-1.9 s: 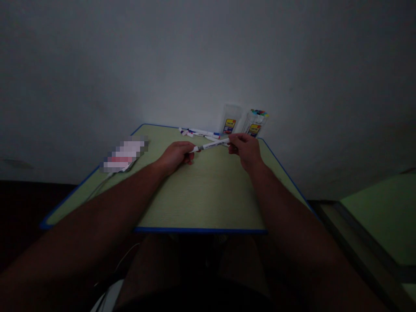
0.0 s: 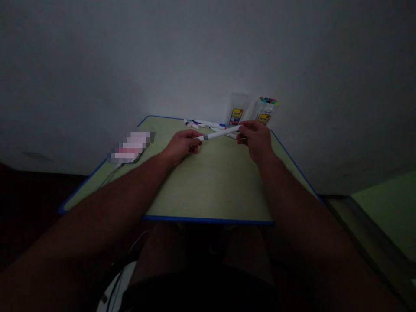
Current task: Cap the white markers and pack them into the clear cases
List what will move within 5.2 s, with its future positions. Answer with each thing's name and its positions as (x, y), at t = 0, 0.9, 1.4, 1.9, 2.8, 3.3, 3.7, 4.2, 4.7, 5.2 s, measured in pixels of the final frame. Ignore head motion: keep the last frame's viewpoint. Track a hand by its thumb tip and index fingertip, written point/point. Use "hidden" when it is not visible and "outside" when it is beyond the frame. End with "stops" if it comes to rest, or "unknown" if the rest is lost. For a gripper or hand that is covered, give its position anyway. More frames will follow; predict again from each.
white marker with yellow end: (223, 133) (224, 132) (222, 133) (222, 133) (221, 137) (222, 137) (218, 139) (220, 143) (222, 143) (226, 138)
white cap with yellow end: (201, 139) (200, 139) (201, 140) (201, 141) (202, 144) (204, 144) (198, 137) (201, 140) (202, 140) (210, 131)
left hand: (201, 142)/(203, 138) (202, 144)/(204, 139) (203, 144)/(204, 140) (204, 145)/(203, 142) (204, 147)/(203, 146) (204, 148)/(204, 145) (202, 140)/(201, 137) (205, 142)/(205, 139) (204, 142)/(206, 138) (202, 142)/(201, 129)
right hand: (237, 126)/(240, 125) (239, 125)/(241, 123) (237, 126)/(239, 123) (236, 125)/(238, 125) (234, 128)/(239, 130) (234, 128)/(238, 130) (227, 140)/(229, 138) (222, 147)/(222, 142) (223, 147)/(221, 142) (227, 142)/(227, 139)

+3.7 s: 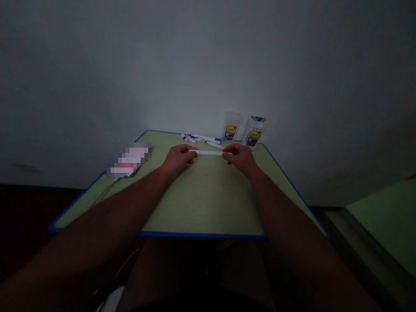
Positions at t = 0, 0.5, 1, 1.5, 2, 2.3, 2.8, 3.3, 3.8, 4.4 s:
white marker with yellow end: (213, 153) (216, 157) (217, 157) (221, 152) (229, 143) (236, 139) (238, 141) (239, 123) (237, 102) (228, 124)
white cap with yellow end: (195, 152) (198, 154) (199, 154) (206, 145) (222, 134) (231, 128) (245, 120) (251, 100) (251, 81) hidden
left hand: (198, 154)/(197, 152) (201, 156)/(201, 153) (201, 157)/(202, 152) (198, 156)/(198, 143) (198, 162)/(197, 155) stops
right hand: (222, 155)/(224, 153) (218, 161)/(217, 156) (218, 161)/(216, 156) (222, 156)/(222, 153) (229, 149)/(228, 145) (234, 141)/(233, 146) (236, 137)/(243, 118) (247, 106)/(251, 94) (251, 80)/(252, 77) (235, 109)/(234, 109)

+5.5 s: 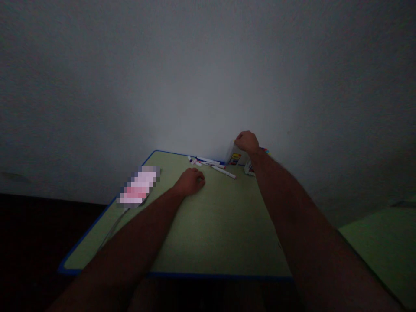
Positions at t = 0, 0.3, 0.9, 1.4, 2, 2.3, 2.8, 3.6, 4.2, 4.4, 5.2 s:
right hand: (237, 142)/(237, 140) (240, 149)/(237, 146) (243, 151)/(242, 150) (239, 144)/(242, 146) (240, 143)/(238, 143) (241, 143)/(239, 141) (242, 142)/(240, 140) (241, 171)/(237, 168) (235, 177)/(231, 171) (232, 178)/(229, 172) (234, 174)/(232, 176)

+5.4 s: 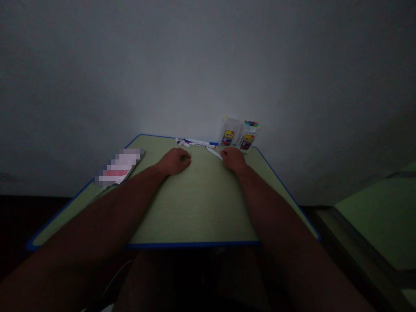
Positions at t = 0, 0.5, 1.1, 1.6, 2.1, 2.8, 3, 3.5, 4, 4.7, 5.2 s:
white cap with pink end: hidden hidden hidden hidden hidden (186, 145) (186, 145) (186, 149) (187, 152) (188, 161) (189, 163)
left hand: (190, 160)/(190, 159) (190, 161)/(190, 159) (190, 161)/(190, 159) (190, 160)/(190, 158) (190, 160)/(190, 159) (189, 160)/(188, 158) (185, 156)/(183, 149) (186, 150)/(189, 146) (188, 153)/(188, 152) (190, 159)/(188, 158) (194, 158)/(191, 159)
right hand: (222, 152)/(222, 156) (220, 158)/(220, 158) (219, 157)/(218, 158) (218, 157)/(216, 156) (220, 151)/(222, 152) (217, 158)/(218, 160) (217, 159)/(218, 160) (216, 159)/(217, 159) stops

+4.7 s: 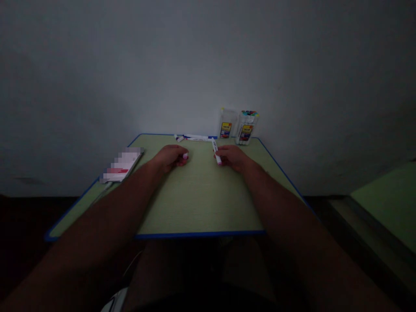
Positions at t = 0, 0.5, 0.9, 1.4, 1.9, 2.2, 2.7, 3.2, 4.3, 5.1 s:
white marker with pink end: (216, 152) (215, 152) (214, 153) (214, 153) (214, 153) (215, 153) (220, 149) (212, 150) (209, 154) (209, 156)
white cap with pink end: (185, 156) (187, 157) (186, 158) (186, 158) (187, 157) (186, 157) (186, 154) (186, 152) (191, 154) (194, 156)
left hand: (188, 154)/(186, 153) (192, 153)/(189, 154) (196, 153)/(187, 154) (194, 152)/(188, 153) (191, 154)/(190, 153) (190, 154)/(188, 154) (189, 152)/(187, 151) (189, 151)/(188, 150) (193, 153)/(192, 153) (195, 155)/(195, 157)

